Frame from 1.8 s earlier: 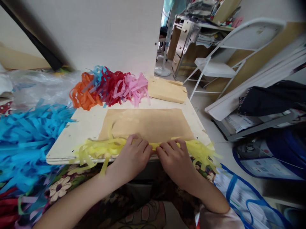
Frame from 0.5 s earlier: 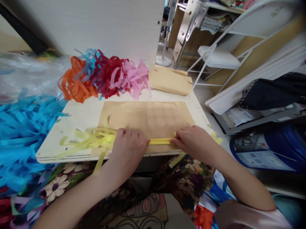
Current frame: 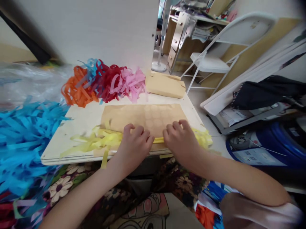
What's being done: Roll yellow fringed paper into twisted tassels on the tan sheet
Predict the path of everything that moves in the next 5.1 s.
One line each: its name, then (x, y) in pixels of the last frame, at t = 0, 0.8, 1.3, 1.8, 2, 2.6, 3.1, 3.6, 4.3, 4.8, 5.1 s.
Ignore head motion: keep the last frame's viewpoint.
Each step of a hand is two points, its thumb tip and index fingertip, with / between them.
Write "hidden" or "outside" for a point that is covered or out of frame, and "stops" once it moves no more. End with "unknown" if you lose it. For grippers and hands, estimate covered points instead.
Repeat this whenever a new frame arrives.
yellow fringed paper tassel: (157, 140) (156, 142) (159, 144) (153, 139) (153, 139) (158, 139) (158, 139) (156, 138) (155, 140) (158, 148) (159, 136)
tan sheet: (144, 125) (144, 125) (144, 125) (144, 125) (144, 125) (144, 125) (144, 125) (144, 125) (144, 125) (149, 127) (155, 122)
left hand: (146, 139)/(147, 141) (146, 151)/(149, 149) (154, 145)/(152, 148) (149, 142)/(148, 145) (148, 140)/(146, 144) (148, 137)/(141, 141) (147, 137)/(141, 140) (148, 136)/(148, 141) (145, 146)/(146, 147) (143, 150)/(145, 152) (144, 138)/(147, 139)
right hand: (168, 135)/(169, 138) (172, 147)/(166, 136) (165, 145)/(166, 136) (155, 141)/(158, 142) (156, 140)/(159, 142) (170, 140)/(174, 140) (170, 138)/(176, 140) (164, 143)/(164, 142) (170, 147)/(165, 137) (171, 147)/(169, 146) (180, 137)/(174, 135)

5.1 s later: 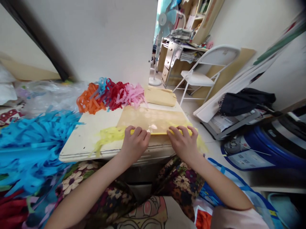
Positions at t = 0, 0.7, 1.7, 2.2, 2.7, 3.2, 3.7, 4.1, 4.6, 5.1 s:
yellow fringed paper tassel: (157, 134) (158, 136) (165, 177) (149, 172) (148, 171) (151, 172) (150, 166) (149, 168) (175, 177) (168, 175)
left hand: (145, 135)/(147, 137) (147, 135)/(150, 133) (157, 173)/(172, 168) (151, 149)/(154, 142) (154, 148)/(153, 146) (155, 148)/(155, 148) (155, 140)/(156, 140) (154, 143)/(153, 141) (157, 162)/(153, 164) (149, 154)/(152, 154)
right hand: (173, 134)/(168, 133) (165, 135)/(168, 136) (174, 172)/(181, 176) (156, 152)/(157, 152) (152, 153)/(153, 149) (152, 156)/(154, 153) (150, 145)/(153, 143) (152, 148)/(155, 151) (166, 162)/(168, 164) (159, 158)/(161, 159)

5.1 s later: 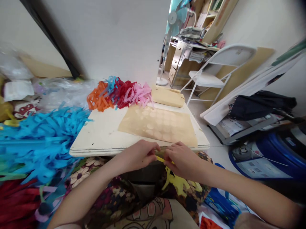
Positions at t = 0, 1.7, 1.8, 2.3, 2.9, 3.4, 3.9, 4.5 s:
yellow fringed paper tassel: (175, 179) (161, 176) (159, 175) (159, 167) (158, 166) (162, 175) (174, 169) (172, 167)
left hand: (155, 155)/(158, 156) (85, 103)/(85, 104) (84, 103)/(84, 103) (85, 101)/(84, 101) (89, 98)/(87, 101) (145, 132)/(143, 132) (161, 140)/(154, 139) (163, 141)/(159, 139)
right hand: (165, 160)/(167, 161) (165, 181)/(162, 184) (163, 180)/(160, 182) (160, 180)/(156, 184) (158, 181)/(154, 184) (162, 160)/(158, 162) (164, 146)/(163, 148) (163, 143)/(164, 146)

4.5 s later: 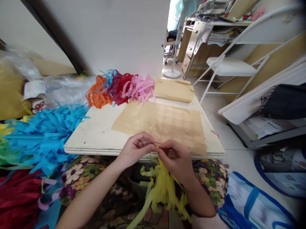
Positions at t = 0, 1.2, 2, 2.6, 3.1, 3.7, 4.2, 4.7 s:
yellow fringed paper tassel: (164, 181) (176, 185) (169, 183) (161, 184) (155, 182) (144, 175) (141, 172) (171, 79)
left hand: (157, 146)/(153, 143) (159, 148)/(157, 139) (159, 150)/(158, 147) (154, 142)/(152, 149) (154, 141)/(152, 147) (133, 136)/(134, 143) (112, 125)/(117, 127) (122, 125)/(127, 127)
right hand: (158, 149)/(159, 151) (161, 150)/(164, 150) (159, 151)/(160, 150) (159, 156)/(163, 159) (157, 159)/(162, 162) (143, 178)/(142, 166) (140, 190)/(137, 180) (167, 82)/(171, 79)

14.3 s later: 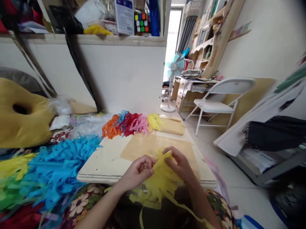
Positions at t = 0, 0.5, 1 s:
left hand: (153, 170)/(148, 170) (156, 180)/(162, 170) (152, 171)/(154, 169)
right hand: (165, 158)/(167, 158) (161, 170)/(156, 172) (167, 166)/(165, 167)

